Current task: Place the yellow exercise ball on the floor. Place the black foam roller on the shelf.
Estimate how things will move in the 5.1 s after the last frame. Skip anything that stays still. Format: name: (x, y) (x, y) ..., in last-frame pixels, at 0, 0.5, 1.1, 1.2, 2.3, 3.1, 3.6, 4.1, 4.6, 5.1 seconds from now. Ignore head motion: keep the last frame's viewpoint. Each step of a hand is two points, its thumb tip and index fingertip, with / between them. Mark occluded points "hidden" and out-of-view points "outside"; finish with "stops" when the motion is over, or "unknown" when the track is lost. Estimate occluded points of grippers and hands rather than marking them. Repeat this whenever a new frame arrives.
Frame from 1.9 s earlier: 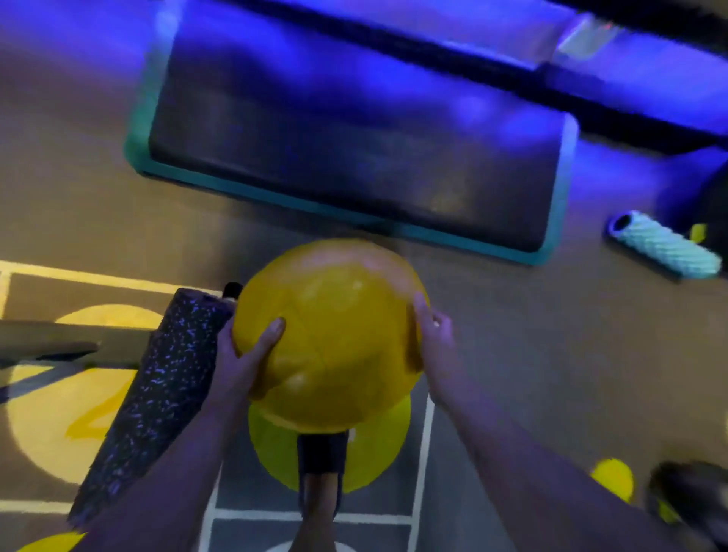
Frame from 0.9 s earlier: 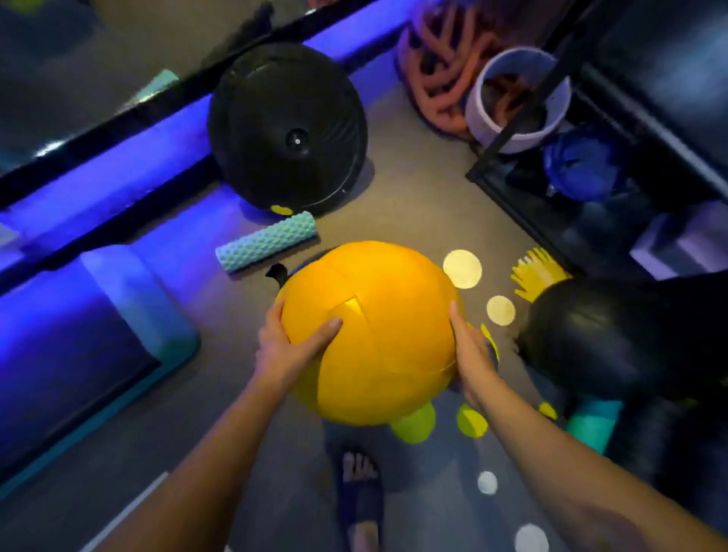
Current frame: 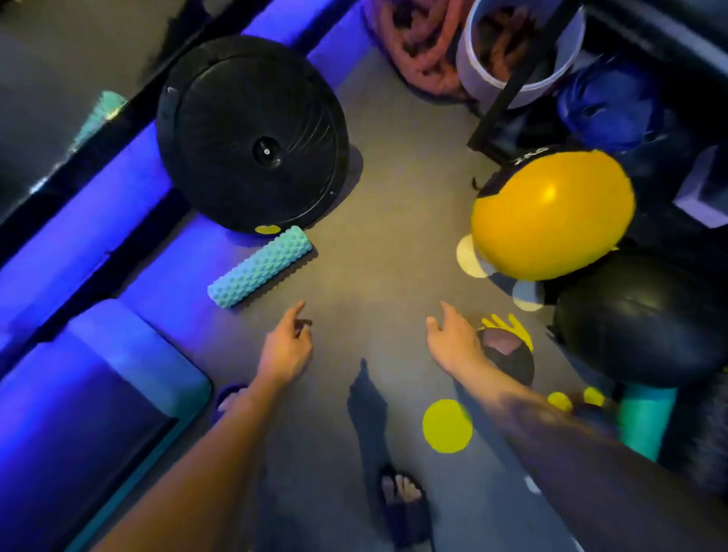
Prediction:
mint green textured foam roller: (260, 266) (269, 263) (414, 340) (475, 357) (641, 453) stops
left hand: (305, 329)/(303, 304) (266, 292)/(246, 259) (439, 370)/(426, 371) (496, 373)/(496, 386) outside outside outside outside unknown
right hand: (433, 318)/(445, 304) (327, 323)/(340, 320) (433, 390)/(435, 389) (472, 415)/(476, 407) outside outside outside outside unknown

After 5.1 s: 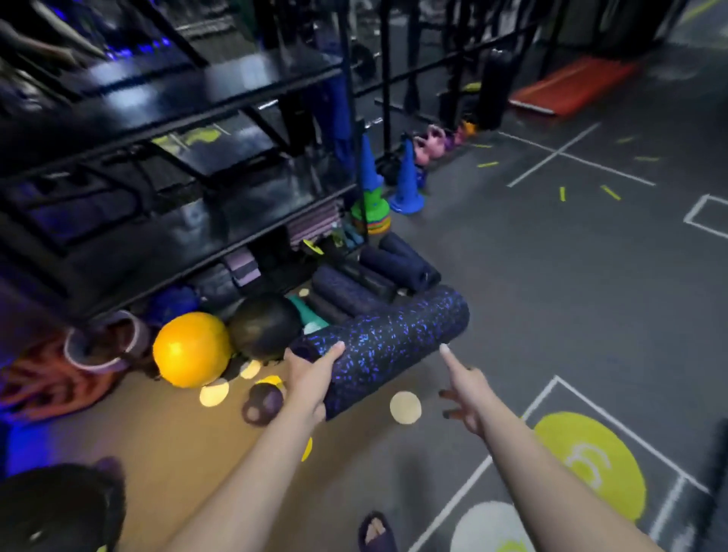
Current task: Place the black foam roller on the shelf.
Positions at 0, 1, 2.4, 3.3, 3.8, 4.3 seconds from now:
black foam roller with blue speckles: (384, 345) (408, 294) (387, 247) (379, 259) (381, 261) (370, 238)
black foam roller with blue speckles: (347, 290) (347, 290) (347, 290) (353, 290) (346, 288) (332, 249)
left hand: (343, 341)/(303, 341) (423, 286)/(408, 303) (364, 253)/(358, 257) (363, 273)/(337, 292) (356, 271)/(329, 286) (331, 224)/(309, 246)
right hand: (438, 342)/(444, 369) (427, 305)/(445, 278) (389, 239)/(400, 227) (381, 259)/(386, 250) (383, 270)/(397, 249) (368, 230)/(385, 220)

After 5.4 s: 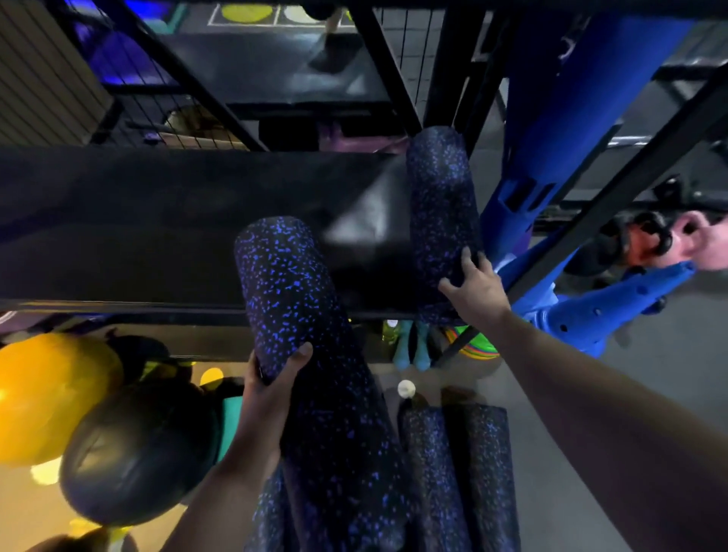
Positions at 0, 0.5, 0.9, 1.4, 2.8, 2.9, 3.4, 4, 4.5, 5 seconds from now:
black foam roller with blue speckles: (444, 222) (438, 227) (429, 225) (436, 222) hidden hidden (463, 233) stops
black foam roller with blue speckles: (324, 381) (345, 257) (359, 221) (365, 214) hidden hidden hidden (181, 236) stops
plain black foam roller: (331, 460) (331, 460) (331, 460) (331, 460) (326, 481) (300, 485) (275, 269) (361, 223) (309, 216) (309, 216)
left hand: (313, 347)/(289, 336) (374, 227)/(313, 223) (409, 292)/(380, 234) (413, 278)/(394, 224) (307, 511)/(295, 492) (289, 516)/(271, 497) (268, 328)/(222, 303) (341, 306)/(366, 273) (251, 498)/(244, 487) (260, 517)/(251, 531)
right hand: (440, 278)/(467, 250) (416, 307)/(458, 250) (410, 305)/(452, 250) (419, 301)/(461, 248) (311, 513)/(346, 489) (290, 519)/(324, 473) (287, 333)/(323, 306) (384, 290)/(377, 262) (335, 462)/(345, 450) (261, 523)/(288, 508)

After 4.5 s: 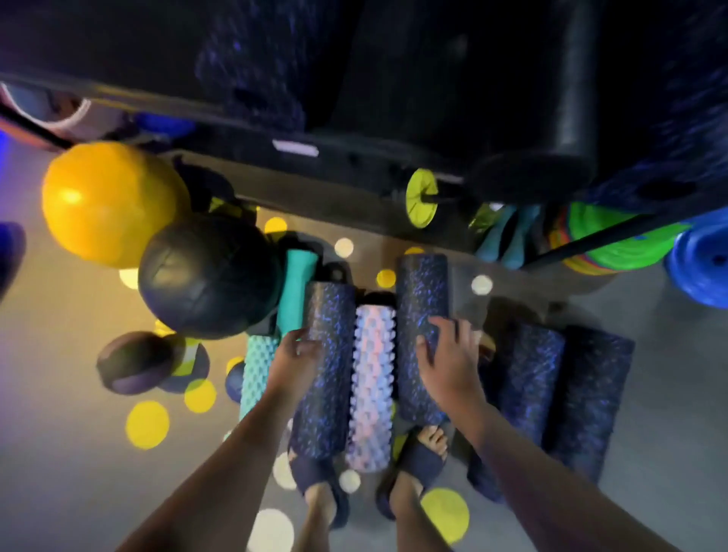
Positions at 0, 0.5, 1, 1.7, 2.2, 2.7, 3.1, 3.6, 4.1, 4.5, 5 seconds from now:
black foam roller with blue speckles: (324, 370) (324, 358) (256, 362) outside outside outside stops
black foam roller with blue speckles: (422, 336) (422, 336) (422, 336) (422, 336) (422, 336) (422, 336) (422, 336) (428, 354) (501, 392) (579, 42) outside
left hand: (322, 349)/(313, 336) (318, 363)/(307, 370) (261, 385)/(246, 374) outside outside (386, 230)/(384, 199) (432, 344)/(426, 352) (445, 372)/(423, 369) outside/(597, 497) outside/(534, 110) (578, 26)/outside
right hand: (421, 339)/(432, 329) (319, 368)/(343, 361) (260, 365)/(289, 315) outside outside (548, 215)/(542, 207) (467, 374)/(471, 384) (437, 415)/(466, 385) outside (715, 333)/(709, 221) (635, 6)/outside

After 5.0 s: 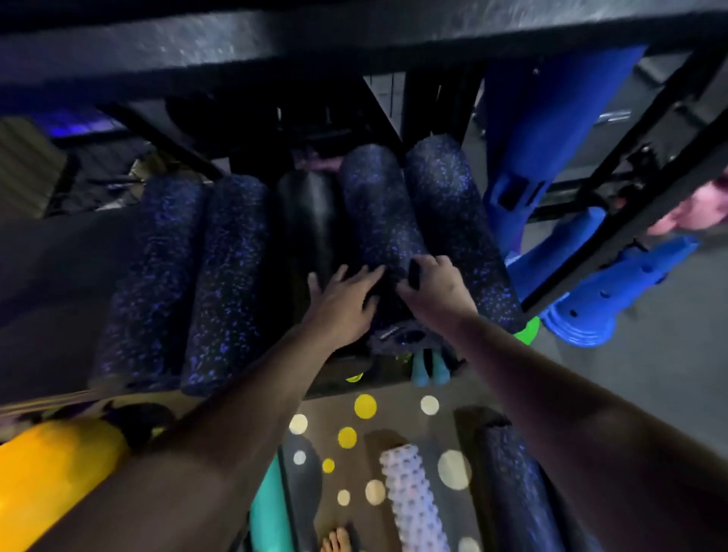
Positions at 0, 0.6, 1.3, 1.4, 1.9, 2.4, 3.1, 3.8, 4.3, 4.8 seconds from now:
black foam roller with blue speckles: (387, 245) (383, 253) (383, 274) stops
black foam roller with blue speckles: (518, 489) (518, 489) (518, 489) (518, 489) (521, 513) (513, 518) (331, 433) (435, 208) (426, 216) (426, 216)
left hand: (377, 296)/(383, 261) (374, 335)/(369, 307) (605, 547)/(583, 529) outside/(586, 535) (546, 527)/(517, 508) (550, 535)/(492, 520) (419, 466)/(337, 475) (462, 275)/(444, 241) (603, 392)/(600, 376) (648, 511)/(627, 503)
right hand: (399, 281)/(416, 261) (438, 323)/(432, 303) outside outside outside/(564, 545) outside/(562, 541) outside/(437, 414) (472, 230)/(487, 221) (668, 406)/(645, 406) outside

